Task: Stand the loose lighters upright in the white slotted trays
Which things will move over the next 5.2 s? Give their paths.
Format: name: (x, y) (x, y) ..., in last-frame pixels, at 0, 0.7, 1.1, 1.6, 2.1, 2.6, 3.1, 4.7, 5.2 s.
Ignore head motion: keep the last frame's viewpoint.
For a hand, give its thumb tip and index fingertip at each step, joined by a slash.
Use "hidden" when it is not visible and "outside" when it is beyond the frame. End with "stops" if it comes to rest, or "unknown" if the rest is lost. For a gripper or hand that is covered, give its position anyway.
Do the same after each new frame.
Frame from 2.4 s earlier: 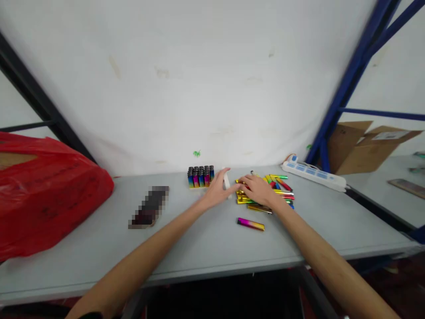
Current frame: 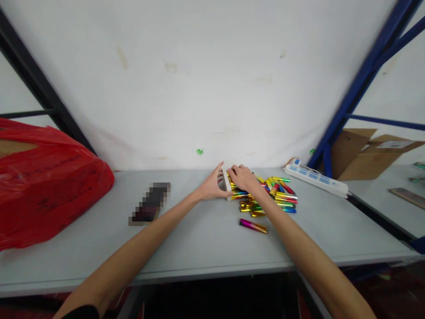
white slotted tray: (227, 183) (227, 185) (228, 184) (227, 186) (227, 186) (226, 188) (224, 189) (213, 171) (209, 171)
bunch of metallic lighters: (238, 187) (240, 187) (248, 192) (243, 190) (248, 193) (251, 193) (251, 193) (245, 191) (245, 191)
left hand: (233, 196)/(223, 160) (236, 199)/(225, 162) (236, 200)/(225, 162) (234, 199)/(224, 162) (234, 199)/(227, 163) (232, 200)/(230, 168) (228, 199)/(229, 175) (215, 177)/(215, 172) (228, 176)/(228, 175)
right hand: (229, 172)/(229, 173) (247, 176)/(249, 182) (229, 177)/(228, 177) (244, 175)/(243, 179) (234, 182)/(234, 182) (234, 185)/(234, 185) (229, 189)/(229, 188) (254, 172)/(251, 171) unknown

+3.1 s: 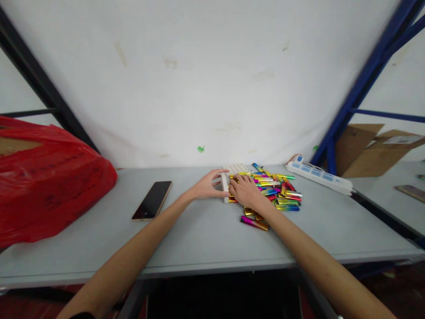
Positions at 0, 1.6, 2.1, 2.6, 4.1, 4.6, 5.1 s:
white slotted tray: (238, 169) (238, 169) (238, 168) (212, 186) (210, 190) stops
white slotted tray: (225, 186) (214, 168) (210, 169) stops
blue and gold lighter: (260, 169) (258, 167) (257, 168) (257, 168) (229, 178) (216, 181) (208, 180)
left hand: (229, 196)/(230, 173) (217, 174)/(217, 169) (230, 173)/(229, 173) (205, 194)/(200, 193) (213, 202)/(208, 190) stops
right hand: (230, 186)/(230, 185) (255, 169)/(253, 168) unknown

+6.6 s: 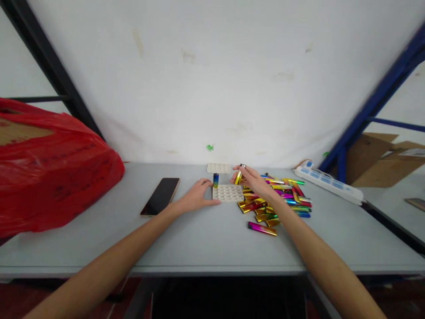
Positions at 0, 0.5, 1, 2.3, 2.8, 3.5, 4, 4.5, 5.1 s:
gold lighter: (239, 175) (234, 178) (233, 181) (220, 185) (217, 186) stops
magenta and gold lighter: hidden hidden hidden hidden hidden (264, 180) (262, 179) (256, 170) (239, 177)
right hand: (238, 167)/(234, 171) (225, 175)/(235, 187) (227, 180)/(236, 189) (219, 183)/(224, 189) (217, 185)/(221, 185) (259, 181)/(256, 180) (259, 182)/(258, 182) (250, 169)/(250, 170) (231, 172)/(235, 183)

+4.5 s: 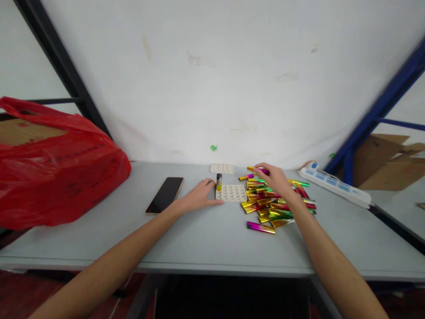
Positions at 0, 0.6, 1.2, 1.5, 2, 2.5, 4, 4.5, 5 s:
magenta and gold lighter: (259, 170) (242, 177) (240, 182) (236, 179) (224, 184) (220, 187) stops
magenta and gold lighter: (261, 228) (261, 228) (261, 228) (261, 228) (261, 228) (261, 228) (247, 169) (245, 175) (241, 179)
right hand: (253, 169)/(253, 171) (234, 172)/(238, 183) (237, 172)/(241, 187) (233, 171)/(230, 183) (223, 183)/(224, 183) (220, 188)/(222, 186) (243, 172)/(246, 171) (234, 170)/(236, 180) (234, 176)/(240, 187)

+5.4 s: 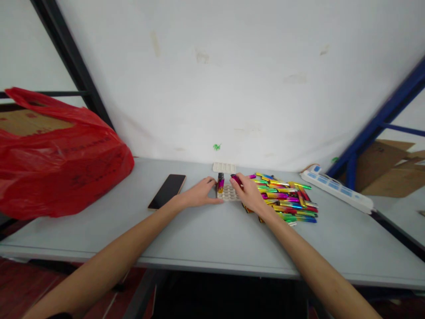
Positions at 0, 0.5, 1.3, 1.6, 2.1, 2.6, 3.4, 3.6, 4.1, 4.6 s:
magenta and gold lighter: (237, 180) (224, 188) stops
green and gold lighter: hidden hidden (265, 182) (263, 180) (262, 179) (260, 172) (249, 180) (249, 180) (236, 183) (227, 190)
right hand: (230, 179)/(234, 187) (221, 188)/(227, 193) (258, 181)/(257, 180) (258, 179)/(257, 180) (257, 181)/(256, 182) (255, 169)/(257, 174) (238, 174)/(249, 186) (240, 177)/(248, 187) (230, 181)/(236, 189) (225, 192)/(229, 194)

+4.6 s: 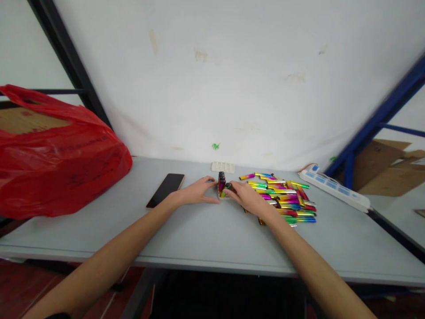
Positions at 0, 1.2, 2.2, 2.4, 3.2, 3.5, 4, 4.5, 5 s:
magenta and gold lighter: (248, 176) (247, 177) (243, 173) (243, 175) (244, 179) (244, 179) (235, 179) (228, 181) (227, 181)
right hand: (223, 191)/(228, 193) (250, 177)/(246, 176) (243, 170)/(243, 169) (244, 167)/(242, 172) (234, 175)/(244, 186) (235, 176)/(243, 186) (232, 177)/(235, 183) (228, 186)/(229, 187) (254, 174)/(250, 175)

